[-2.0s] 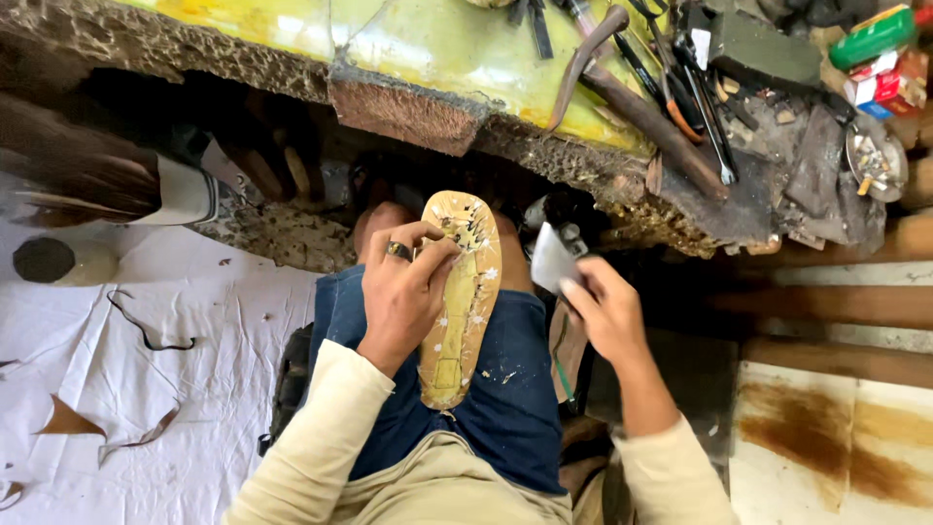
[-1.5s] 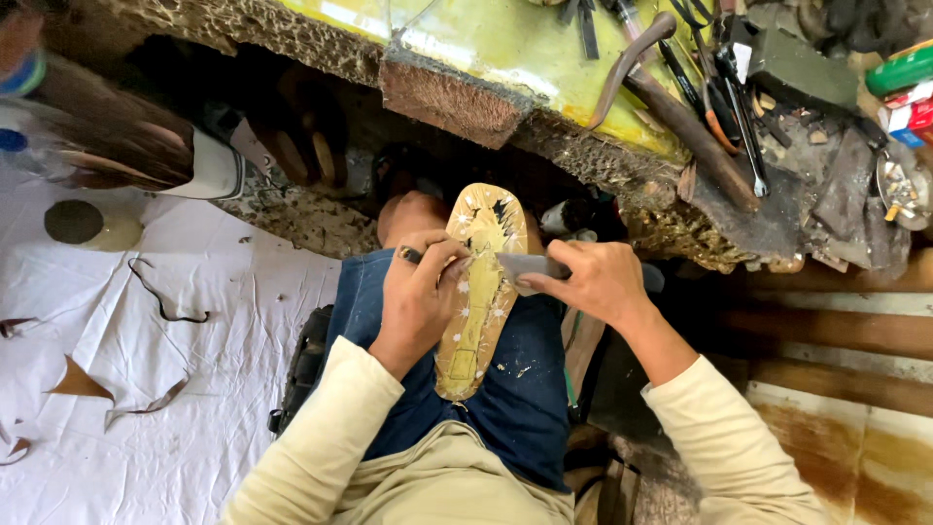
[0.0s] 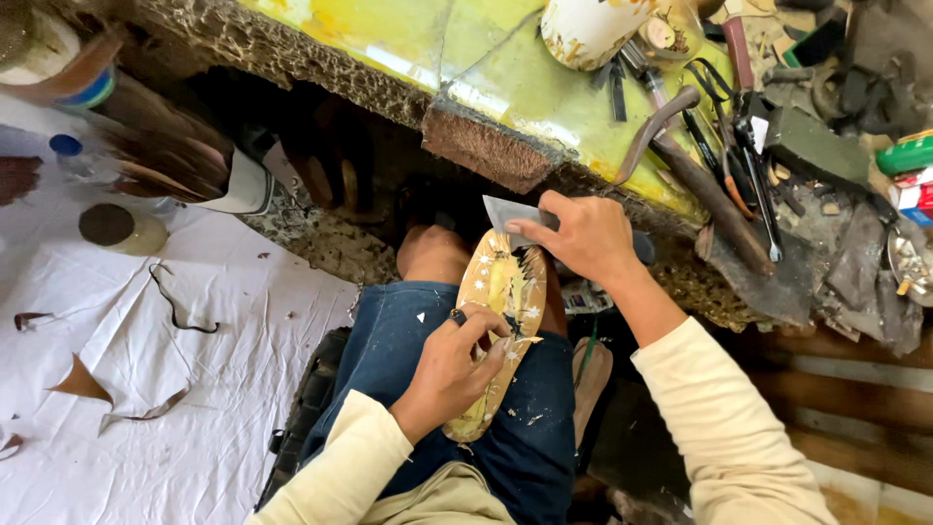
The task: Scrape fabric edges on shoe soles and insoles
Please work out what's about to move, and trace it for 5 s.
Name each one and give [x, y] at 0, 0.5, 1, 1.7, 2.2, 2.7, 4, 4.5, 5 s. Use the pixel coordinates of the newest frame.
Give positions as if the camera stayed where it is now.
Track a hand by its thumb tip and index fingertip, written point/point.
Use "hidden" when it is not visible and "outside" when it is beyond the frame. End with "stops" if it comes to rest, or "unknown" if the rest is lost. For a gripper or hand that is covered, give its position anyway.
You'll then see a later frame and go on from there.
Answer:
wide-bladed knife with black handle: [545, 225] [540, 224] [612, 314] [871, 201] [779, 364] [669, 409] [545, 366] [546, 415] [545, 416]
tan star-patterned shoe on wooden last: [494, 332] [501, 318] [492, 332] [411, 309] [435, 330] [448, 322] [486, 329] stops
left hand: [502, 343]/[503, 339] [525, 380]/[523, 379] [383, 261]/[375, 233] [315, 303]/[311, 297] [481, 307]/[476, 257] [513, 271]/[513, 263] [483, 266]/[481, 266] stops
right hand: [516, 232]/[554, 221] [513, 234]/[553, 223] [614, 306]/[613, 311] [850, 219]/[872, 194] [778, 357]/[769, 348] [658, 413]/[654, 400] [524, 362]/[558, 368] [520, 412]/[558, 417] [522, 405]/[555, 418]

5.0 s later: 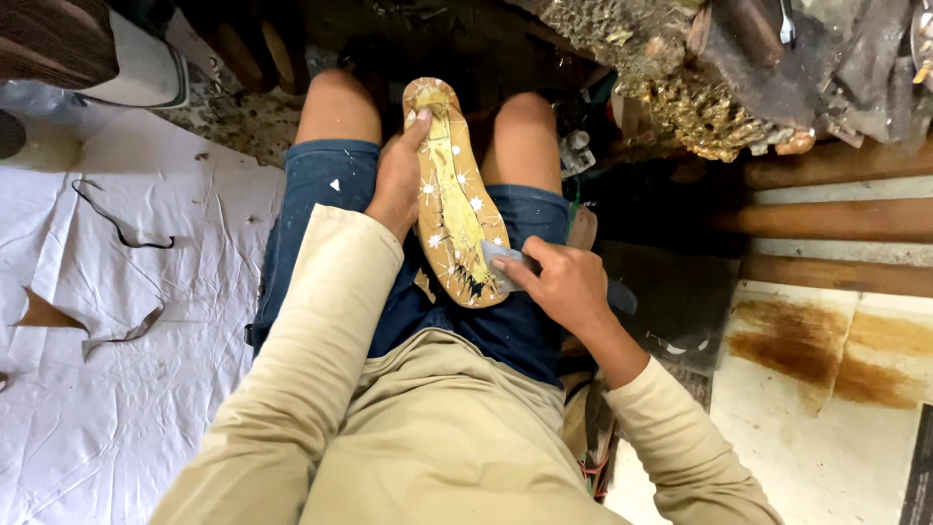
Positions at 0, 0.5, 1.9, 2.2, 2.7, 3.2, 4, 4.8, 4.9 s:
wide-bladed knife with black handle: [525, 270] [646, 229] [508, 150] [502, 140] [511, 150] [566, 202] outside [477, 120] [472, 114]
tan star-patterned shoe on wooden last: [453, 195] [457, 197] [466, 205] [465, 203] [468, 203] [453, 207] [442, 207] [452, 166] [449, 164]
left hand: [433, 115]/[437, 123] [455, 106]/[449, 91] [510, 165]/[496, 50] [515, 157]/[505, 47] [525, 143]/[512, 49] [508, 113]/[484, 60] [480, 91]/[475, 58] [385, 64]/[398, 55] [375, 61]/[395, 55]
right hand: [499, 262]/[536, 272] [654, 225]/[654, 208] [498, 182]/[515, 131] [494, 170]/[509, 123] [500, 175]/[521, 138] [548, 219]/[567, 183] [870, 13]/outside [453, 124]/[495, 137] [452, 112]/[497, 124]

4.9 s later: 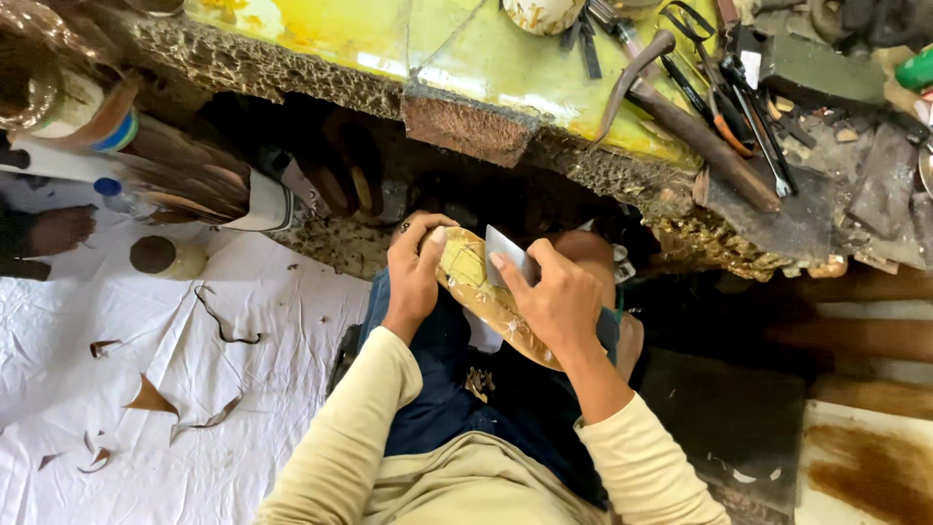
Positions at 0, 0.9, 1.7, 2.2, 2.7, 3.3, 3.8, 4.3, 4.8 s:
wide-bladed knife with black handle: [515, 262] [509, 274] [502, 278] [501, 272] [524, 269] [563, 258] [560, 256] [825, 234] [715, 302]
tan star-patterned shoe on wooden last: [496, 298] [507, 303] [515, 306] [518, 305] [525, 303] [518, 304] [492, 296] [482, 332] [458, 354]
left hand: [441, 228]/[456, 221] [429, 242]/[454, 233] [431, 239]/[454, 232] [430, 242]/[454, 234] [436, 244]/[457, 234] [474, 260]/[483, 250] [402, 216]/[426, 213] [483, 294]/[464, 254] [408, 368]/[405, 332]
right hand: [498, 262]/[535, 269] [495, 276]/[531, 279] [492, 276]/[526, 271] [495, 276]/[527, 269] [502, 276]/[535, 256] [561, 250]/[560, 264] [561, 250]/[556, 262] [889, 180]/[861, 171] [762, 263]/[744, 255]

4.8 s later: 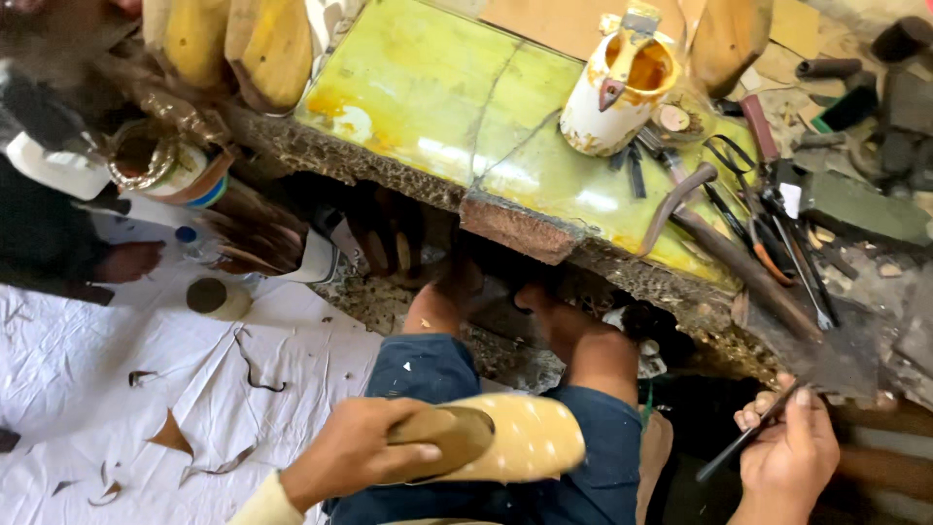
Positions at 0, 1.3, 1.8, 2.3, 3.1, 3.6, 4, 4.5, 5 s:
wide-bladed knife with black handle: [751, 432] [725, 453] [757, 456] outside outside stops
tan star-patterned shoe on wooden last: [481, 439] [343, 76] stops
tan star-patterned shoe on wooden last: [726, 41] outside [797, 11] [652, 286] [556, 441] [577, 433] [567, 408] stops
black metal pincers: [795, 255] [795, 255] [795, 255] [795, 255] [795, 255] [791, 254] [903, 273] [648, 443] [628, 399]
left hand: [435, 454]/[435, 416] [798, 25]/[748, 4] outside [570, 313]/[605, 305] [526, 415]/[532, 416] [586, 449]/[573, 358] [570, 424]/[569, 353] [572, 430]/[559, 350] [577, 433]/[564, 351]
right hand: [801, 391]/[782, 379] [695, 465]/[696, 456] [727, 465]/[727, 452] [911, 244]/[913, 254] outside [793, 231]/[794, 242] [901, 245]/[875, 264] [630, 446]/[642, 475] [626, 421]/[658, 477]

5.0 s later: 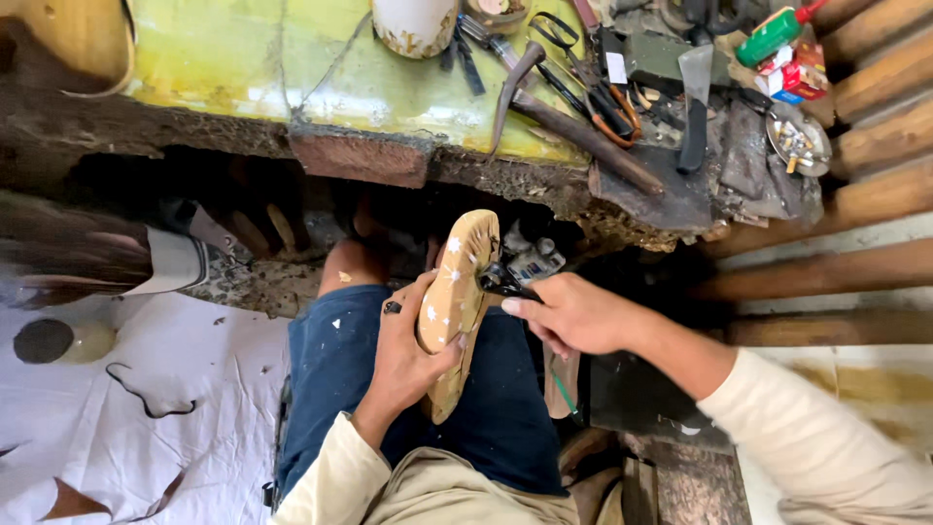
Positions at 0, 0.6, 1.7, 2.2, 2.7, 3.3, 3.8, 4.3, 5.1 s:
wide-bladed knife with black handle: [694, 105] [694, 105] [747, 106] [703, 298] [636, 316] [468, 231] [470, 254] [460, 266] [453, 250]
tan star-patterned shoe on wooden last: [456, 311] [458, 346] [433, 325] [432, 338] [431, 339] [436, 346] [437, 347] [445, 351] [440, 343]
black metal pincers: [510, 286] [618, 103] [591, 99] stops
left hand: [468, 331]/[439, 259] [457, 363]/[453, 295] [418, 291]/[428, 275] [416, 302]/[433, 292] [402, 257]/[441, 260] [416, 248]/[438, 259] [423, 248]/[445, 263] [419, 249]/[440, 257] [415, 249]/[437, 254]
right hand: [512, 306]/[548, 344] [617, 133]/[635, 155] [735, 107]/[736, 91] [703, 298]/[696, 298] [637, 322]/[627, 313] [450, 219]/[497, 214] [461, 243]/[510, 241] [464, 245]/[509, 247] [448, 226]/[493, 232]

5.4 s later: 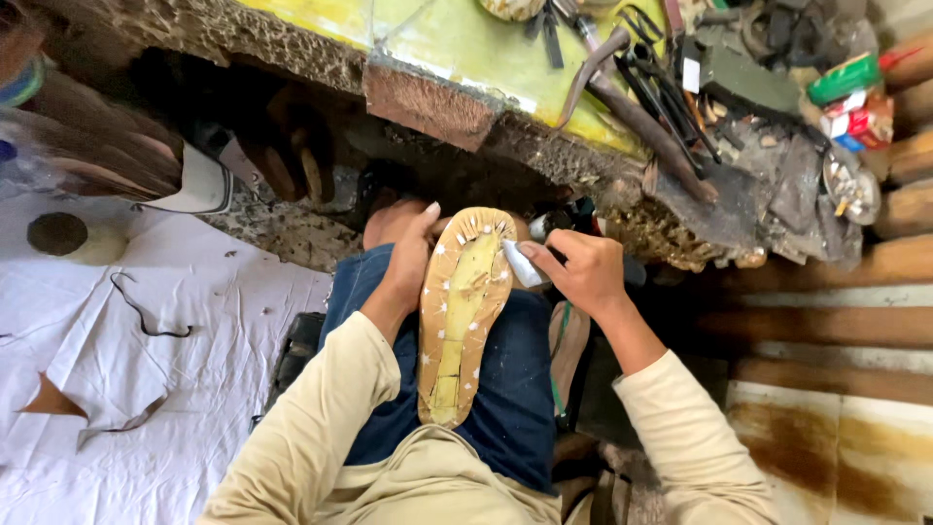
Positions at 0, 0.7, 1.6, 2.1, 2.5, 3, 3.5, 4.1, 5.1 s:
wide-bladed knife with black handle: [534, 265] [754, 127] [527, 248] [533, 280] [525, 282] [516, 300] [505, 331] [560, 302] [535, 359]
tan star-patterned shoe on wooden last: [464, 315] [449, 299] [469, 314] [467, 313] [471, 311] [468, 310] [463, 313] [461, 309] [480, 311]
left hand: [443, 206]/[475, 221] [391, 250]/[389, 227] [433, 198]/[497, 220] [416, 192]/[497, 224] [412, 192]/[498, 222] [412, 192]/[494, 224] [422, 193]/[493, 233] [445, 208]/[468, 200] [494, 257]/[482, 224]
right hand: [526, 248]/[558, 263] [736, 108]/[726, 111] [515, 241]/[543, 247] [509, 268]/[549, 285] [506, 273]/[543, 293] [501, 289]/[535, 311] [492, 314]/[527, 330] [562, 296]/[557, 312] [537, 350]/[541, 343]

